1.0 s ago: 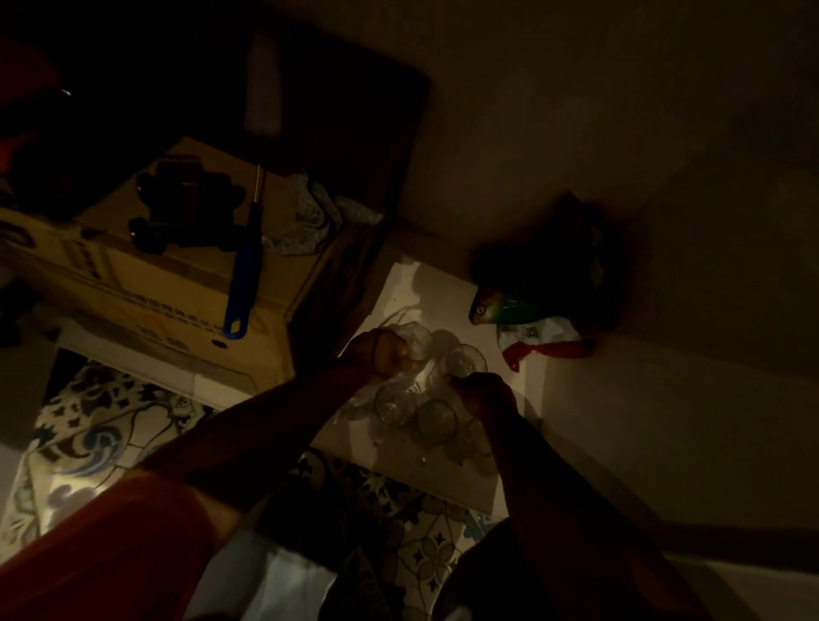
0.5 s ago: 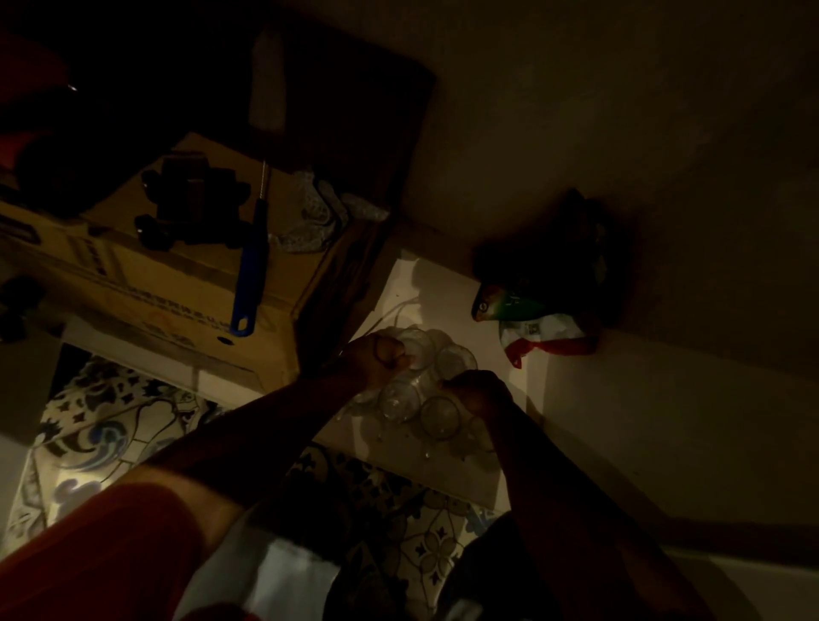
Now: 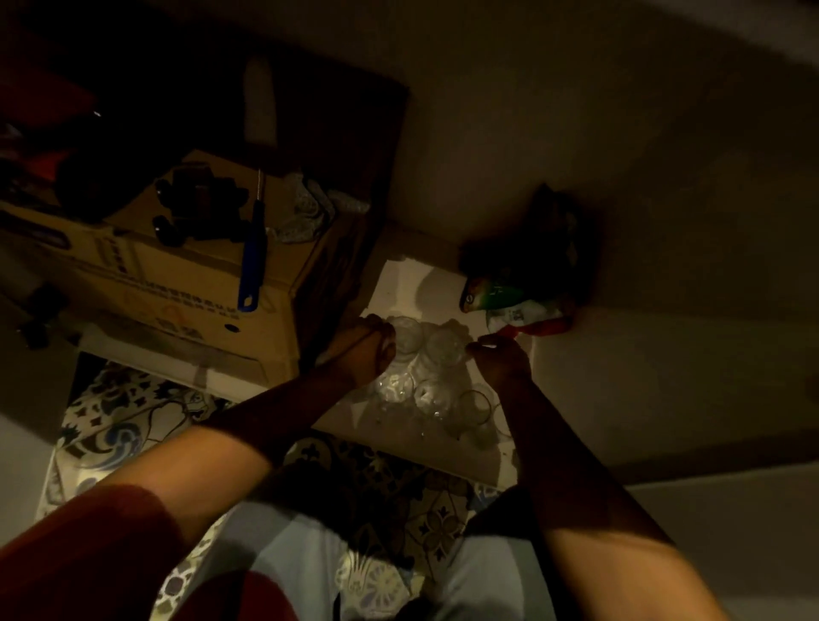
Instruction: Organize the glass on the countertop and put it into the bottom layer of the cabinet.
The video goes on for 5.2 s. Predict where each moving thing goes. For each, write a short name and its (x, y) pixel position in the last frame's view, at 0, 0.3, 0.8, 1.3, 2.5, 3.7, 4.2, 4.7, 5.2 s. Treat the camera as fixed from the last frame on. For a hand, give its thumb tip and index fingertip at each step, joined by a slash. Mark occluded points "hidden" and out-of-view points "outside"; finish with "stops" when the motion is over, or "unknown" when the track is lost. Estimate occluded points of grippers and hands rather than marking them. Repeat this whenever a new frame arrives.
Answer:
white left-hinged cabinet door: hidden outside outside outside outside outside outside outside (15, 278)
white right-hinged cabinet door: (736, 544) (736, 544) (736, 544) (736, 544) (736, 544) outside (566, 603) (559, 487) (557, 460)
left hand: (390, 351)/(388, 338) (381, 357)/(383, 339) (328, 400)/(319, 335) unknown
right hand: (468, 344)/(478, 343) (470, 352)/(482, 344) (412, 371)/(416, 315) unknown

